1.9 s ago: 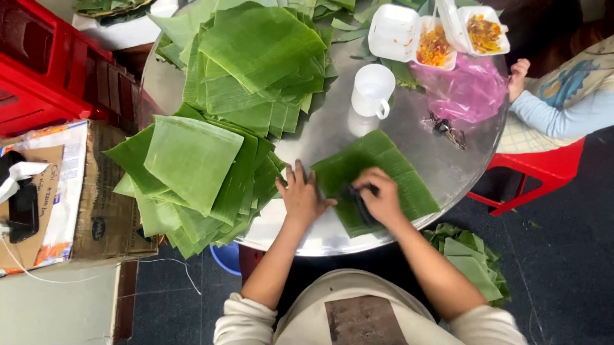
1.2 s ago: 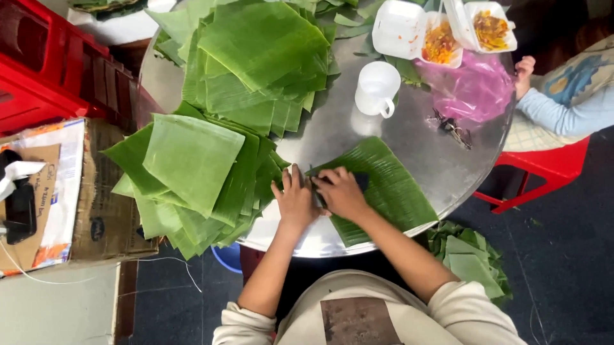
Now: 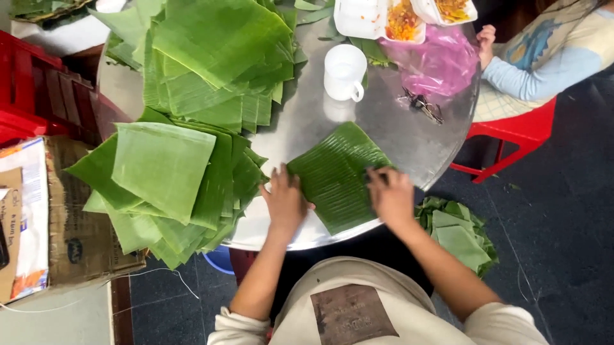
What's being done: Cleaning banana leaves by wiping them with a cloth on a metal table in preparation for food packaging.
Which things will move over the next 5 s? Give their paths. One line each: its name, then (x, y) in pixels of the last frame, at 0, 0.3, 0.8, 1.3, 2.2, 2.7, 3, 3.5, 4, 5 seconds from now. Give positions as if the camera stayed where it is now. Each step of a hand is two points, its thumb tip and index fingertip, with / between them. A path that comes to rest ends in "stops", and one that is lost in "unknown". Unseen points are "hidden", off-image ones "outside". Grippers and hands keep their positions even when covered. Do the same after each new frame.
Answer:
dark wiping cloth: (378, 184) (402, 173) (430, 157) (436, 155) (317, 170) (316, 169) (316, 170) (343, 215) (314, 170) (320, 164)
square banana leaf piece: (341, 177) (355, 171) (361, 171) (355, 179) (340, 177) stops
left hand: (313, 208)/(297, 177) (360, 235)/(352, 211) (349, 235)/(353, 208) (338, 209)/(350, 193) (289, 187)/(282, 166) (289, 187)/(281, 165) (283, 187)/(282, 167) (290, 184)/(281, 171) (292, 191)/(285, 177) (293, 190)/(281, 175)
right hand: (369, 185)/(366, 172) (398, 171)/(399, 161) (435, 151)/(439, 140) (437, 148)/(443, 137) (297, 178)/(285, 166) (298, 179)/(286, 164) (299, 178)/(292, 178) (327, 231)/(321, 233) (303, 178)/(290, 170) (303, 169)/(298, 163)

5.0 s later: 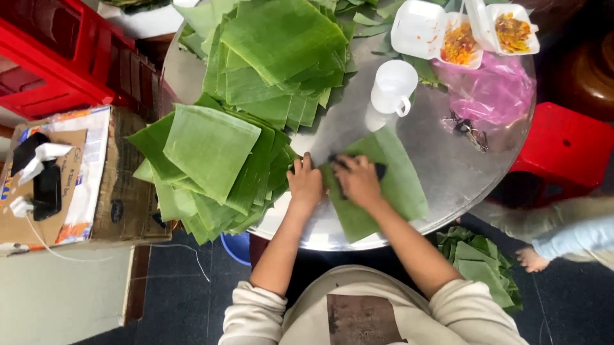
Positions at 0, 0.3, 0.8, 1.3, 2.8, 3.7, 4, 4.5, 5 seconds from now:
dark wiping cloth: (357, 171) (395, 146) (395, 146) (366, 164) (351, 169) (419, 170) (363, 202) (367, 214) (425, 185)
left hand: (327, 191)/(317, 175) (326, 191)/(317, 173) (327, 191)/(318, 176) (326, 193)/(319, 178) (333, 197)/(326, 173) (335, 195)/(327, 169) (335, 197)/(328, 170) (342, 223)/(339, 197) (353, 232)/(340, 201)
right hand: (340, 172)/(336, 166) (376, 144)/(372, 138) (375, 140)/(374, 134) (350, 156)/(348, 151) (334, 167)/(331, 160) (410, 162)/(407, 153) (349, 204)/(345, 193) (353, 209)/(346, 206) (418, 178)/(413, 172)

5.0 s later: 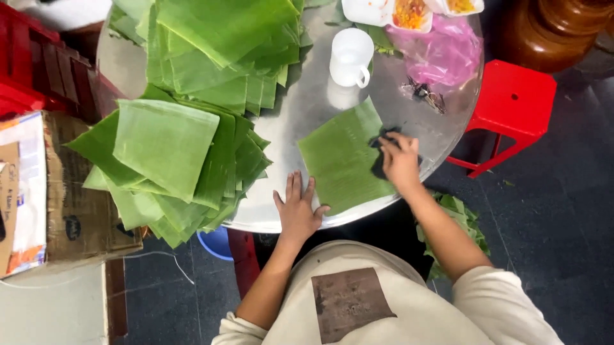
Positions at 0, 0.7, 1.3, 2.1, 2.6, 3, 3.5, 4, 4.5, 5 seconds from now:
dark wiping cloth: (390, 153) (346, 151) (320, 152) (357, 142) (399, 157) (403, 156) (404, 157) stops
square banana leaf piece: (347, 160) (347, 158) (348, 160) (343, 160) (343, 157) (350, 157) (324, 159) (161, 138) (156, 141) (156, 141)
left hand: (328, 209)/(311, 181) (328, 214)/(310, 181) (325, 212)/(310, 188) (328, 214)/(308, 184) (327, 203)/(308, 180) (305, 154)/(298, 143) (261, 160)/(270, 156) (97, 171)/(100, 178) (222, 80)/(211, 56) (249, 89)/(249, 86)
right hand: (383, 147)/(377, 143) (334, 148)/(329, 142) (311, 153)/(310, 149) (345, 138)/(346, 134) (395, 147)/(394, 143) (399, 147)/(399, 142) (399, 149)/(399, 143) (396, 147)/(396, 141) (398, 149)/(398, 142) (400, 149)/(400, 145)

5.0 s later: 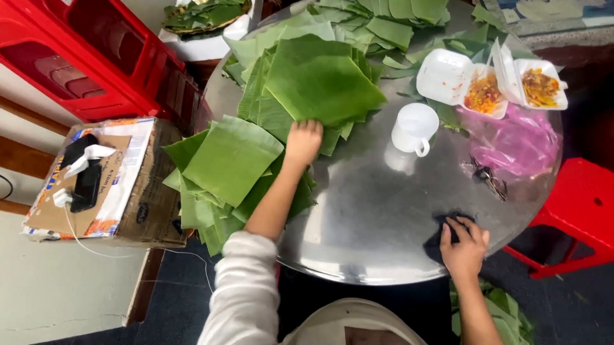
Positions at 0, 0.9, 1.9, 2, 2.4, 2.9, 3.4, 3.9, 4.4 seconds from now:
dark wiping cloth: (447, 236) (354, 238) (352, 200) (351, 201) (355, 202) (392, 204) (393, 204) (386, 211) (379, 213)
ribbed banana leaf piece: (321, 81) (386, 229) (394, 225) (396, 225) (400, 227) (385, 229) (391, 228) stops
left hand: (315, 134)/(317, 131) (347, 275)/(345, 270) (327, 204)/(331, 175) (326, 205)/(330, 174) (332, 206)/(336, 185) (350, 219)/(344, 196) (352, 220)/(343, 196) (349, 225)/(343, 196) (345, 224)/(342, 198)
right hand: (448, 224)/(449, 219) (339, 237)/(335, 235) (342, 194)/(338, 191) (343, 195)/(339, 194) (346, 197)/(344, 198) (406, 188)/(417, 180) (420, 181)/(432, 165) (362, 206)/(359, 196) (354, 206)/(355, 197)

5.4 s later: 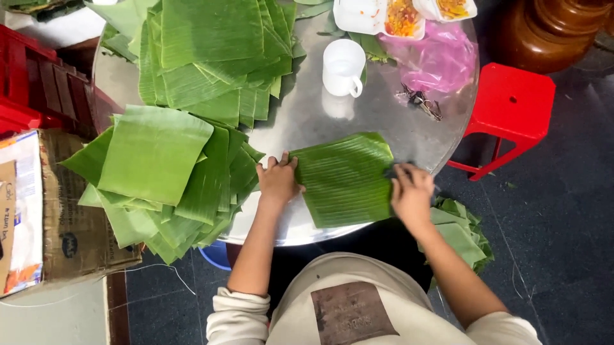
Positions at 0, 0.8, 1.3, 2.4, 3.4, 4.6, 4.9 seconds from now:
dark wiping cloth: (403, 179) (449, 202) (385, 202) (310, 146) (329, 242) (352, 147) (323, 164)
ribbed banana leaf piece: (347, 180) (351, 163) (344, 195) (342, 178) (341, 173) (334, 178) (338, 174)
left hand: (303, 187)/(296, 161) (302, 145)/(313, 142) (312, 241)/(312, 238) (307, 216)/(304, 209) (299, 199)/(294, 158) (305, 215)/(283, 168) (305, 214)/(284, 169)
right hand: (395, 180)/(394, 168) (460, 180)/(457, 171) (372, 204)/(370, 193) (287, 141)/(289, 139) (305, 237)/(304, 237) (333, 142)/(331, 137) (304, 162)/(301, 157)

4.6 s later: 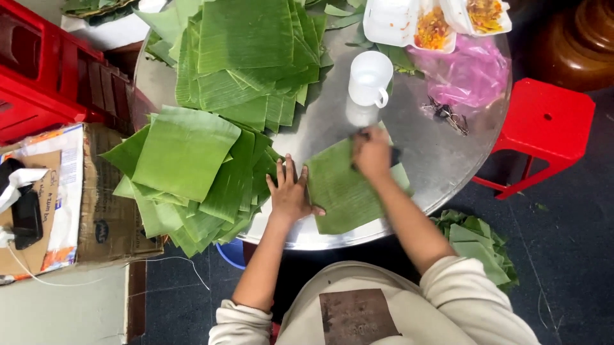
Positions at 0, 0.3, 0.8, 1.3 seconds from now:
dark wiping cloth: (376, 153) (345, 168) (374, 153) (391, 159)
right hand: (357, 146)/(355, 142) (326, 165)/(323, 160) (348, 148)/(345, 143) (364, 154)/(363, 144)

